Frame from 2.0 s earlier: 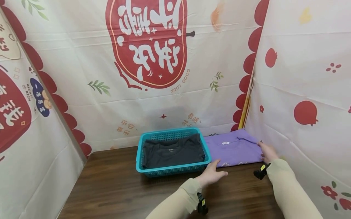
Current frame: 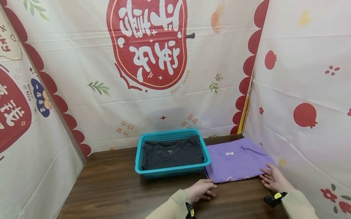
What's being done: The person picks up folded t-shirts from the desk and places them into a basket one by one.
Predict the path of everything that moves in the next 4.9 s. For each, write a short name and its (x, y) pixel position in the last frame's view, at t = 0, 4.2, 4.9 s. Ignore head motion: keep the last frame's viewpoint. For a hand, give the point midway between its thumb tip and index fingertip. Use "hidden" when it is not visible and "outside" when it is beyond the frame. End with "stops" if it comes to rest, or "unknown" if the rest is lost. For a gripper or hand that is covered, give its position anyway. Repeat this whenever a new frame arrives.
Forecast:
folded purple t-shirt: (237, 161) (201, 205) (175, 207)
left hand: (221, 184) outside (141, 217)
right hand: (270, 165) (245, 204) (219, 196)

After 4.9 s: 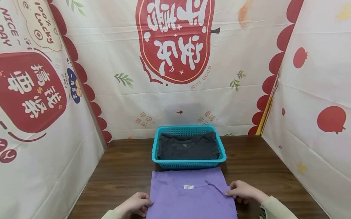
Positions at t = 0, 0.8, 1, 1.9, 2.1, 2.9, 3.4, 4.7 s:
folded purple t-shirt: (191, 198) (191, 198) (191, 197) (190, 197) (191, 196) (194, 192) (191, 173) (189, 139)
left hand: (157, 204) (165, 188) (166, 186) (165, 189) (165, 188) (162, 183) (158, 160) (166, 132)
right hand: (234, 194) (226, 192) (225, 189) (222, 192) (223, 191) (232, 185) (231, 162) (219, 130)

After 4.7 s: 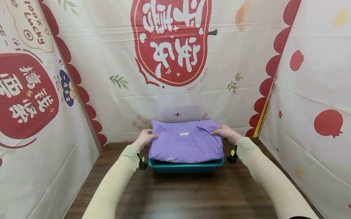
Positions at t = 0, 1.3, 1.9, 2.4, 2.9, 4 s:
folded purple t-shirt: (186, 142) (185, 150) stops
left hand: (163, 135) (165, 142) (157, 138) (142, 129) (143, 136) unknown
right hand: (216, 133) (214, 142) (218, 135) (234, 130) (237, 140) unknown

